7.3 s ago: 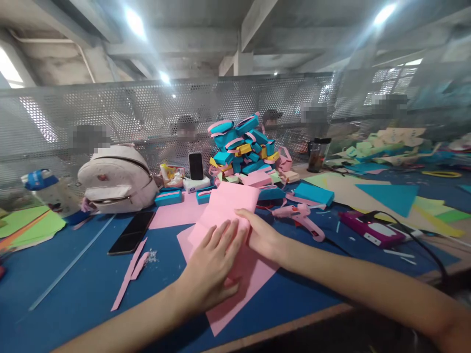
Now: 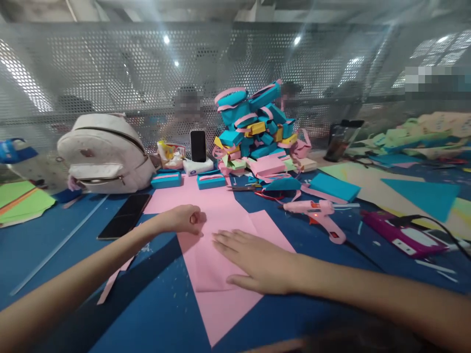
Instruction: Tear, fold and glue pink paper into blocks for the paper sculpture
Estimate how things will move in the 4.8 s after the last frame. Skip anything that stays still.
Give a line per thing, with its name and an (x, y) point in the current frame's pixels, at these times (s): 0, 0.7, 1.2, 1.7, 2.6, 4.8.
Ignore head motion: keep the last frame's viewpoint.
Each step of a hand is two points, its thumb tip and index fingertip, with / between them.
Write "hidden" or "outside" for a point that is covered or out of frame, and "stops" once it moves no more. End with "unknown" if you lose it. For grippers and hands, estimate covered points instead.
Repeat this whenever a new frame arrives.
creased pink paper sheet: (228, 254) (259, 269) (258, 273) (260, 274) (259, 272) (238, 250)
left hand: (204, 223)/(203, 219) (218, 235)/(207, 229) (219, 240)/(205, 234) (219, 241)/(207, 235) (215, 239)/(209, 228) (203, 297)/(220, 299)
right hand: (227, 283)/(212, 245) (224, 220)/(225, 225) (221, 225)/(223, 229) (222, 226)/(224, 230) (220, 225)/(222, 229) (225, 260)/(210, 252)

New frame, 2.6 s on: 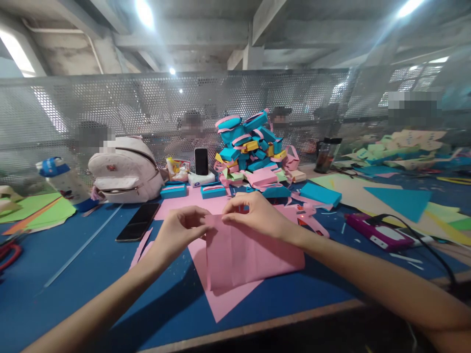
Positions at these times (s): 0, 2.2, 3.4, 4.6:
creased pink paper sheet: (251, 249) (238, 244) stops
left hand: (218, 225)/(214, 219) (210, 278)/(223, 282) (226, 275)/(238, 269) (200, 277)/(225, 260)
right hand: (222, 217)/(224, 221) (227, 253)/(214, 247) (282, 252)/(268, 254) (236, 306)/(222, 291)

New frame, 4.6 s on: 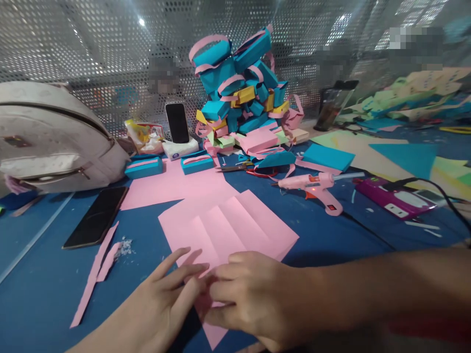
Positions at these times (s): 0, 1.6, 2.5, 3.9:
creased pink paper sheet: (234, 241) (194, 239) (194, 202) (199, 228)
left hand: (180, 306)/(216, 276) (156, 199)/(168, 200) (140, 271)/(190, 240) (179, 257)/(181, 270)
right hand: (235, 333)/(214, 314) (263, 230)/(245, 221) (246, 192)/(226, 204) (216, 241)/(223, 242)

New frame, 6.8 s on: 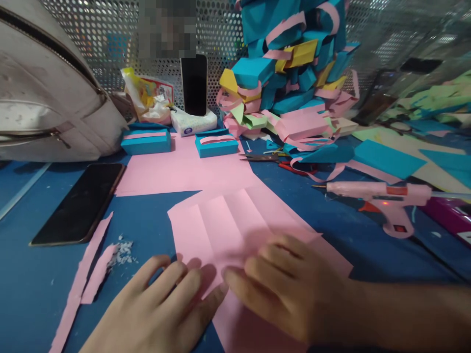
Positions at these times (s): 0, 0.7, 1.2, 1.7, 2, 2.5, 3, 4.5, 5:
creased pink paper sheet: (230, 240) (234, 239) (236, 237) (244, 233) (244, 235) (242, 232) (241, 230) (250, 230) (245, 229)
left hand: (200, 318)/(225, 288) (208, 310)/(227, 283) (204, 306)/(228, 282) unknown
right hand: (247, 282)/(233, 273) (306, 265)/(267, 255) (339, 246)/(300, 235) (334, 232)/(312, 229) (284, 245)/(291, 250) (286, 238)/(285, 247) (291, 237)/(285, 245) (346, 261)/(307, 250) (377, 260)/(324, 245)

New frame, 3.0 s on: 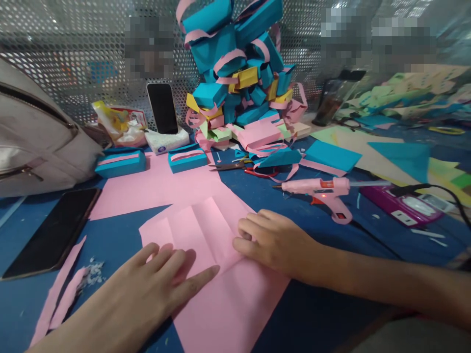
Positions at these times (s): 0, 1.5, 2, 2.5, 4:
left hand: (166, 276)/(217, 268) (230, 272)/(255, 253) unknown
right hand: (245, 239)/(242, 247) (290, 254)/(259, 249) (310, 249)/(273, 242) (301, 248)/(276, 248) (218, 295)/(193, 292)

